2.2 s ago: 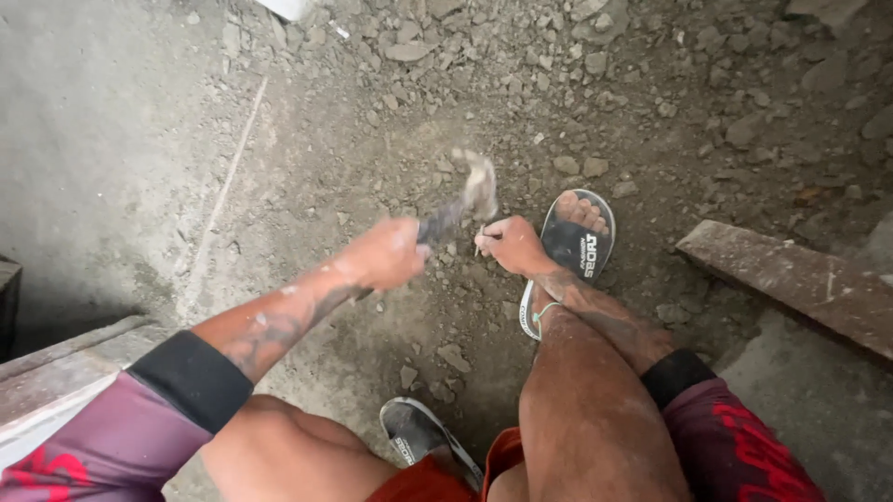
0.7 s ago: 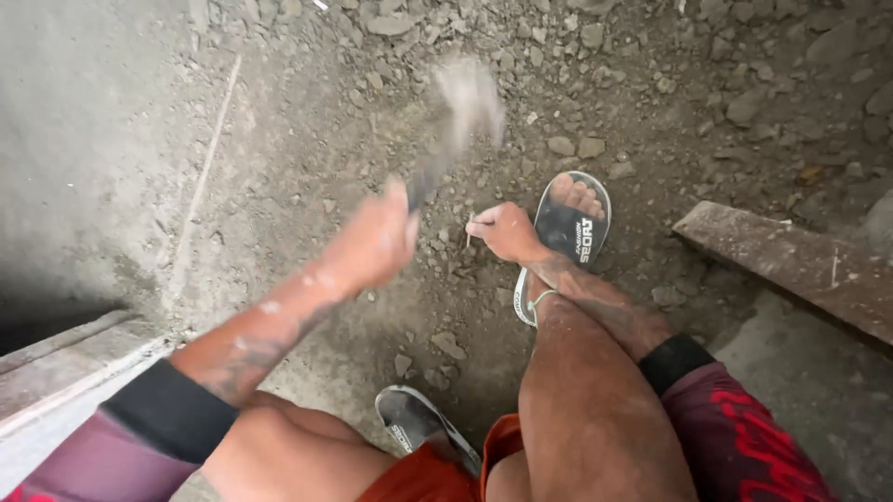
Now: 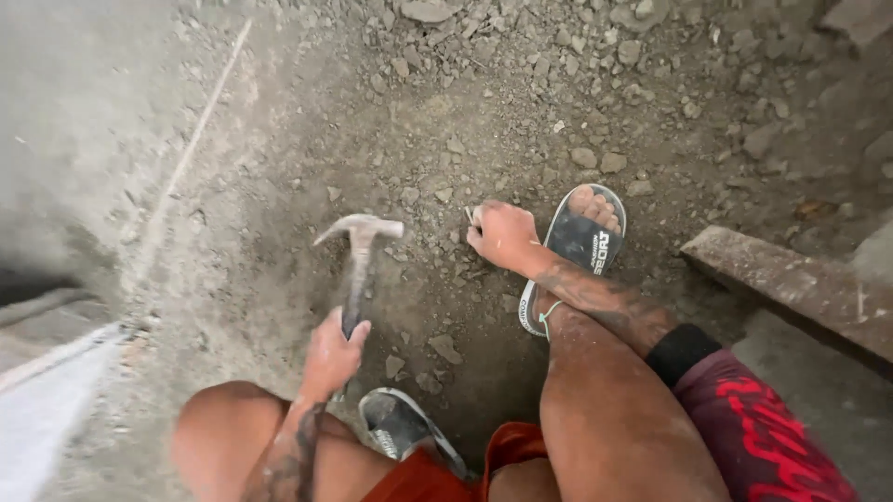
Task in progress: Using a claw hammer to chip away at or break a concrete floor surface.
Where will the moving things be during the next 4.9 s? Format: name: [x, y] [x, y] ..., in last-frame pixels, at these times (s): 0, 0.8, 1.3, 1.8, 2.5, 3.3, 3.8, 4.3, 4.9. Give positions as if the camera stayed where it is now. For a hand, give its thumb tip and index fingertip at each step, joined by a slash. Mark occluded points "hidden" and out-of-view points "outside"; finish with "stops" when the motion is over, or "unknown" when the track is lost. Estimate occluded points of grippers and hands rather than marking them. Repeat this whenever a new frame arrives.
claw hammer: [357, 279] [364, 280] [364, 280] [364, 280] [346, 271] [333, 260] [361, 284] [352, 289] [311, 289]
small metal nail: [469, 215] hidden hidden hidden hidden [383, 214] [390, 227] stops
left hand: [366, 319]/[354, 333] [376, 320]/[366, 316] unknown
right hand: [471, 230]/[484, 235] [458, 249]/[432, 249] [445, 265]/[423, 274] [465, 314]/[442, 312] [461, 114]/[477, 117] [375, 213]/[382, 209] [394, 243]/[404, 240] [401, 243]/[408, 241] [388, 244]/[405, 241]

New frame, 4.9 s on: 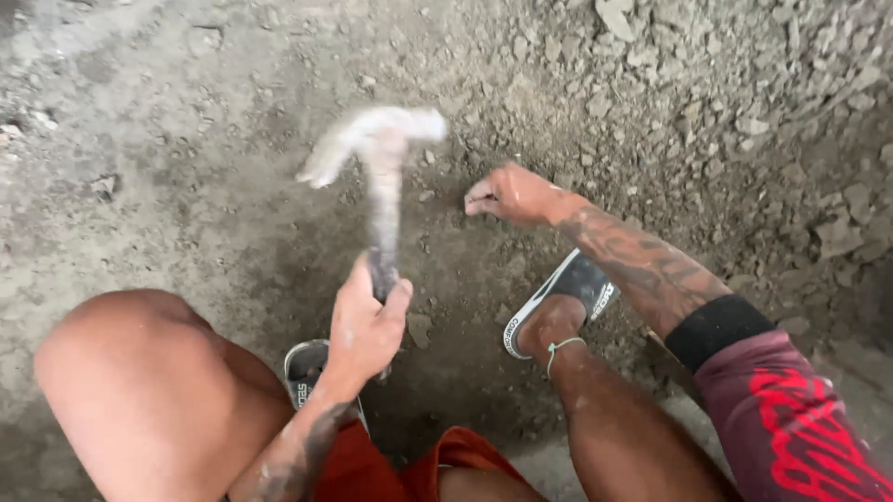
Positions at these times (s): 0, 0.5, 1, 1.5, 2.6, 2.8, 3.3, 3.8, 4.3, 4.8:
claw hammer: [384, 223] [367, 219] [409, 248] [418, 251] [370, 228] [408, 248] [406, 234] [400, 241] [419, 254] [406, 213]
small metal nail: [470, 202] [468, 202] [465, 198] [467, 201] [467, 199] [467, 201] [472, 206] [470, 197] [469, 188] [467, 178]
left hand: [405, 280]/[391, 272] [398, 274]/[390, 276] [413, 300]/[412, 302] [423, 306]/[422, 306] [407, 286]/[410, 295] [422, 305]/[419, 307] [413, 291]/[415, 294] [417, 296]/[415, 301] [431, 312]/[420, 307] [415, 288]/[408, 287]
right hand: [461, 213]/[480, 219] [463, 218]/[471, 219] [463, 210]/[469, 208] [460, 211]/[476, 215] [462, 216]/[469, 214] [462, 217]/[473, 218] [469, 220]/[479, 221] [534, 184]/[545, 176] [594, 157]/[612, 143] [459, 184]/[485, 196]

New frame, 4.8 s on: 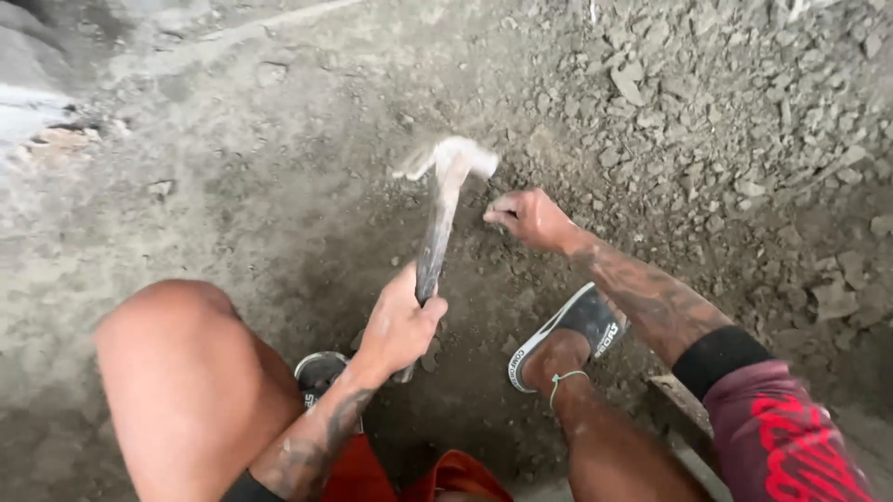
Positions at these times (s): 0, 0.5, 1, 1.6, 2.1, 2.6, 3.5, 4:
claw hammer: [438, 234] [426, 229] [384, 213] [427, 249] [428, 251] [434, 247] [465, 218] [446, 199]
small metal nail: [491, 211] [489, 212] [476, 206] [480, 207] [482, 208] [499, 221] [511, 190] [510, 199]
left hand: [440, 302]/[433, 302] [430, 300]/[422, 296] [417, 268]/[409, 276] [433, 307]/[435, 305] [437, 310]/[427, 304] [446, 296]/[437, 296] [459, 264]/[459, 284] [452, 252]/[449, 272]
right hand: [484, 216]/[506, 229] [485, 219]/[493, 223] [469, 220]/[496, 223] [475, 213]/[490, 218] [480, 217]/[494, 231] [491, 229]/[504, 231] [502, 204]/[506, 209] [504, 209]/[507, 212]

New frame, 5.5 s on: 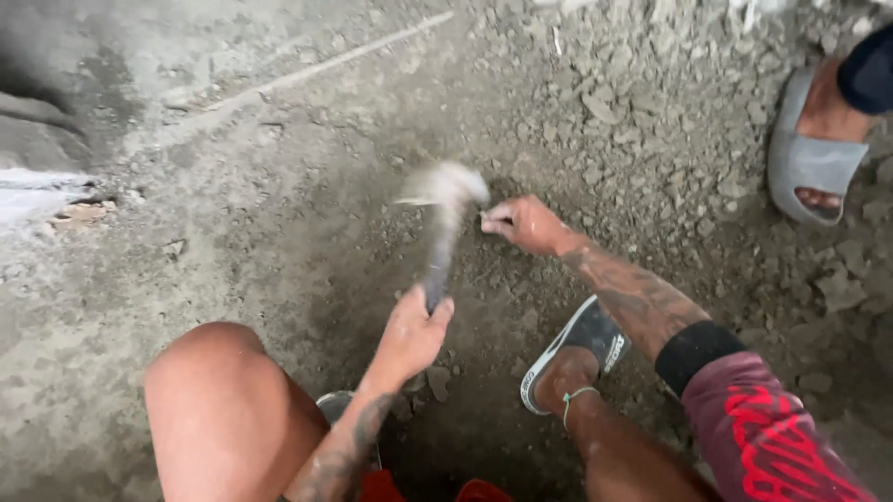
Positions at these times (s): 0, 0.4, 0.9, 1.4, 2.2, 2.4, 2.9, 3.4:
claw hammer: [442, 251] [426, 231] [431, 235] [436, 224] [447, 252] [452, 225] [458, 250] [447, 257]
small metal nail: [484, 218] [490, 206] [494, 203] [500, 207] [503, 197] [508, 202] hidden hidden
left hand: [447, 298]/[437, 316] [445, 296]/[430, 305] [451, 287]/[436, 312] [462, 280]/[446, 299] [458, 300]/[449, 320] [474, 283]/[460, 298] [465, 304]/[449, 316] [456, 300]/[444, 312]
right hand: [481, 224]/[483, 221] [483, 221]/[484, 216] [489, 216]/[498, 217] [496, 211]/[499, 210] [500, 212]/[506, 213] [505, 209]/[509, 214] [513, 254]/[501, 246] [503, 294]/[501, 288]

